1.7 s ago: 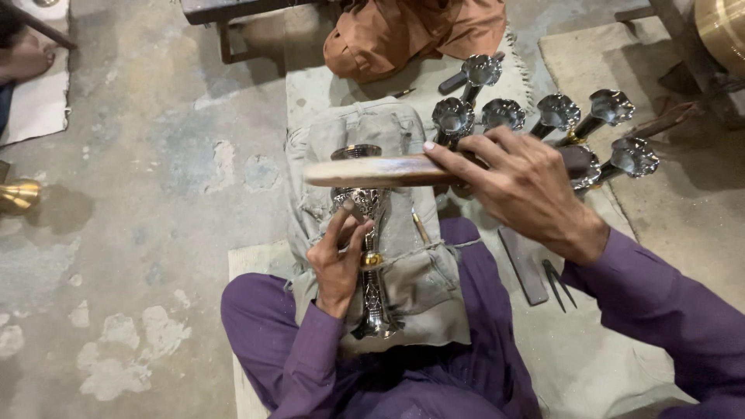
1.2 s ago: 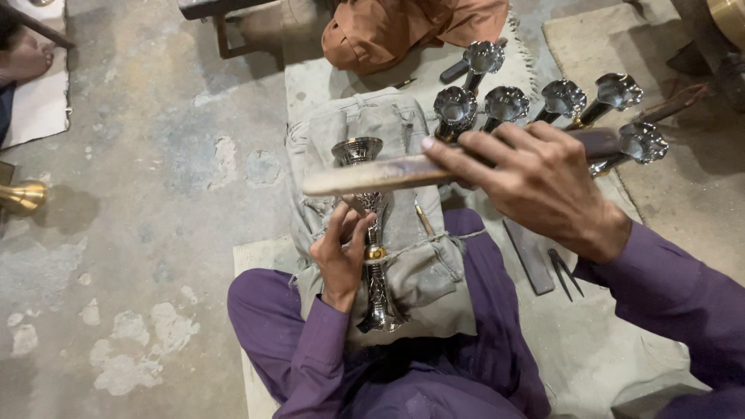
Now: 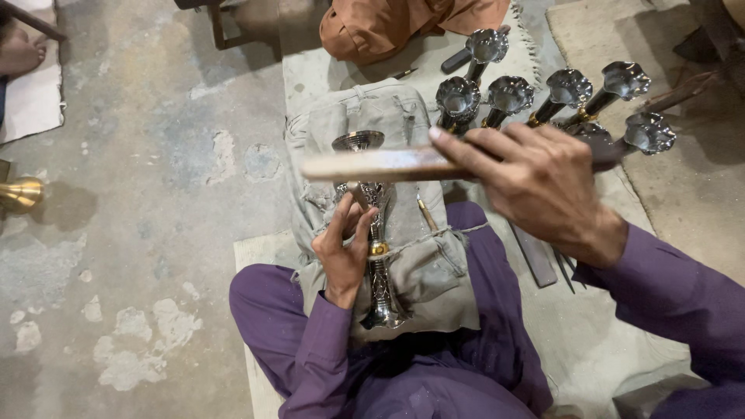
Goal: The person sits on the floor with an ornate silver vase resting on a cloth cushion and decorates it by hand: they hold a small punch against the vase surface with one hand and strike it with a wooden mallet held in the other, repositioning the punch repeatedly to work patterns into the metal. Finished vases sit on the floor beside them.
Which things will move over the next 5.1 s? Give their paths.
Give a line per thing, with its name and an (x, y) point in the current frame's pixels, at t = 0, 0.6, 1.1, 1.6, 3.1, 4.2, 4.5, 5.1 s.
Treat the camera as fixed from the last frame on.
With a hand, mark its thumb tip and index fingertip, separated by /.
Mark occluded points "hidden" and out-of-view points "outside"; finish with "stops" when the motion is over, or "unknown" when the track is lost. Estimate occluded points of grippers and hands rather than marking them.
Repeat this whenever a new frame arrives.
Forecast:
long wooden mallet: (460, 162) (455, 166) (476, 177) (514, 188) (496, 275) (458, 255) (461, 255) (480, 265)
small metal punch: (359, 198) (359, 195) (362, 212) (327, 174) (414, 209) (405, 204) stops
left hand: (368, 213)/(350, 188) (367, 215)/(349, 189) (370, 218)/(353, 200) (344, 197)/(323, 160) (392, 219)/(419, 196) (383, 218)/(404, 191) (383, 216)/(404, 192) (378, 213)/(404, 192)
right hand: (465, 176)/(443, 136) (462, 176)/(437, 140) (473, 177)/(441, 153) (466, 246)/(471, 216) (456, 306)/(477, 287) (460, 295)/(474, 265) (454, 295)/(472, 265) (441, 296)/(462, 271)

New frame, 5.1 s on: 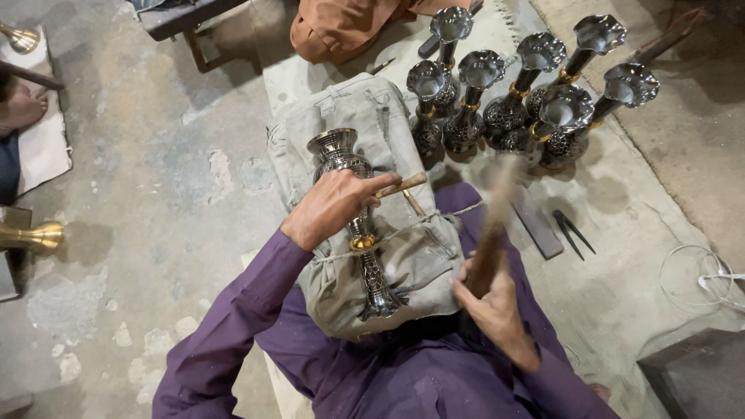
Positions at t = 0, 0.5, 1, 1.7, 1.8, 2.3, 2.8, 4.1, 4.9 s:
long wooden mallet: (489, 239) (465, 247) (459, 240) (432, 274) (409, 292) (378, 322) (498, 220) (450, 172) (483, 161)
small metal punch: (400, 186) (401, 188) (401, 190) (344, 154) (320, 151) (328, 152) (377, 179) (373, 177) (378, 174)
left hand: (373, 200)/(396, 174) (376, 200)/(397, 175) (378, 200)/(401, 179) (343, 182)/(342, 148) (328, 178)/(320, 142) (342, 184)/(332, 142) (366, 200)/(376, 167) stops
right hand: (452, 276)/(470, 247) (443, 282)/(463, 256) (446, 281)/(463, 254) (420, 308)/(429, 278) (411, 316)/(412, 283) (402, 310)/(389, 301) (426, 253)/(439, 242) (462, 201)/(460, 158) (477, 188)/(472, 167)

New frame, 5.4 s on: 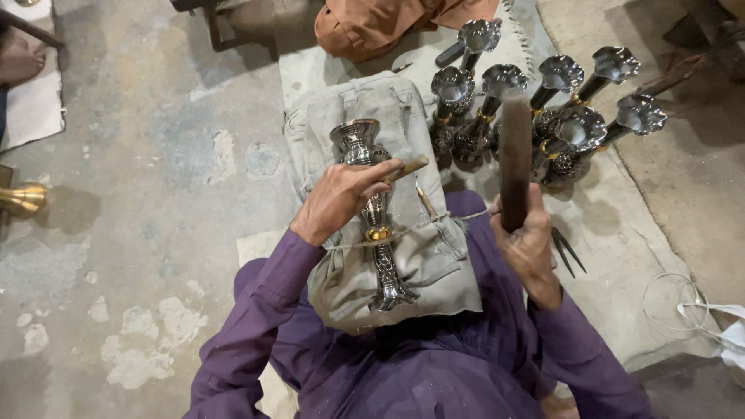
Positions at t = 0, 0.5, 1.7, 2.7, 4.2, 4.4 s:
long wooden mallet: (514, 169) (506, 189) (523, 195) (457, 137) (486, 139) (442, 141)
small metal punch: (405, 170) (406, 173) (393, 165) (385, 164) stops
left hand: (391, 190)/(401, 159) (391, 191)/(403, 162) (382, 185)/(387, 155) (379, 183)/(378, 152) (372, 185)/(374, 159) (373, 184)/(375, 160)
right hand: (499, 211)/(496, 192) (501, 211)/(499, 193) (437, 249)/(449, 237) (475, 176)/(486, 146) (474, 176)/(478, 159) (474, 170)/(478, 153)

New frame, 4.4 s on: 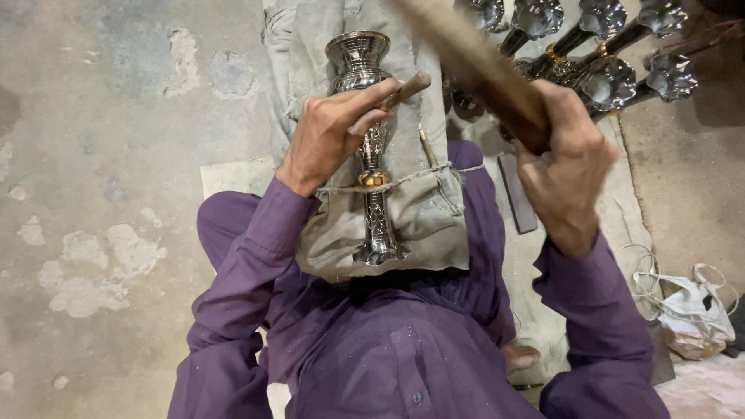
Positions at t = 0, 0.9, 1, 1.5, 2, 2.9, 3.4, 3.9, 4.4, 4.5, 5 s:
long wooden mallet: (483, 70) (459, 84) (466, 76) (507, 88) (520, 57) (450, 70) (465, 71) (475, 70) (470, 64) (513, 40) (507, 31)
small metal punch: (405, 91) (406, 99) (395, 93) (388, 90) (384, 87) (377, 86) (381, 85) (385, 82) (389, 80) stops
left hand: (389, 115)/(398, 83) (389, 118)/(398, 88) (385, 111)/(390, 76) (381, 114)/(381, 72) (382, 113)/(381, 72) (373, 109)/(366, 71) (378, 107)/(371, 70) (379, 105)/(374, 64) (382, 106)/(379, 68) stops
right hand: (513, 113)/(526, 91) (497, 130)/(498, 105) (492, 144)/(499, 114) (461, 170)/(472, 155) (507, 90)/(526, 47) (523, 83)/(521, 44) (537, 98)/(539, 58) (540, 95)/(548, 63) (535, 93)/(542, 59) (534, 95)/(539, 58) (503, 83)/(511, 43)

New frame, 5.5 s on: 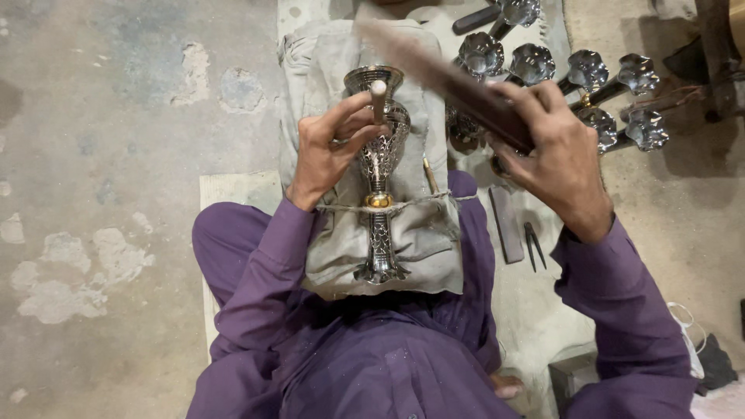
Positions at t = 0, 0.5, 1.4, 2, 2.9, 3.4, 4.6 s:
long wooden mallet: (460, 91) (510, 70) (479, 60) (488, 80) (502, 87) (500, 80) (499, 100)
small metal punch: (378, 102) (386, 109) (377, 102) (380, 95) (386, 98) (387, 97) (344, 100)
left hand: (378, 128)/(374, 89) (379, 133)/(380, 96) (378, 125)/(373, 86) (376, 122)/(372, 84) (381, 120)/(376, 83) (384, 122)/(379, 83) (368, 112)/(346, 71)
right hand: (491, 138)/(497, 86) (524, 108)/(518, 67) (529, 91)/(526, 47) (538, 91)/(537, 50) (544, 92)/(537, 50) (531, 87)/(524, 42) (510, 120)/(492, 75)

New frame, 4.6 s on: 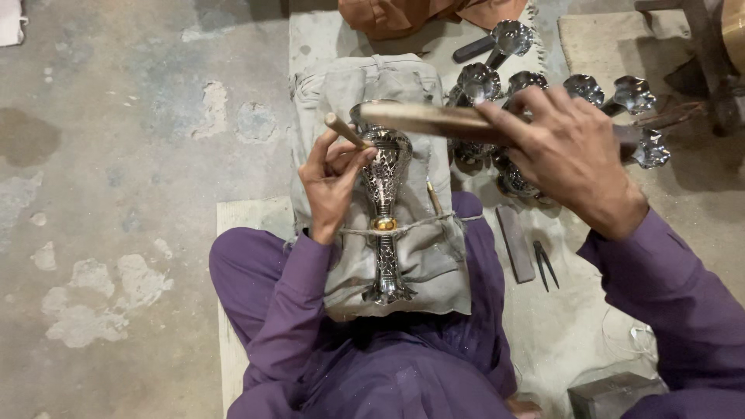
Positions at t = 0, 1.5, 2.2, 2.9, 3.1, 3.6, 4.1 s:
long wooden mallet: (495, 127) (452, 66) (406, 40) (454, 44) (476, 50) (480, 52) (485, 61)
left hand: (370, 143)/(349, 107) (366, 135)/(336, 103) (363, 135)/(335, 103) (364, 133)/(335, 100) (363, 133)/(334, 101) (364, 135)/(335, 102) (358, 132)/(330, 99)
right hand: (507, 145)/(486, 105) (447, 56)/(404, 24) (440, 36)/(402, 3) (450, 34)/(417, 9) (457, 45)/(420, 10) (460, 48)/(422, 10) (480, 60)/(436, 22)

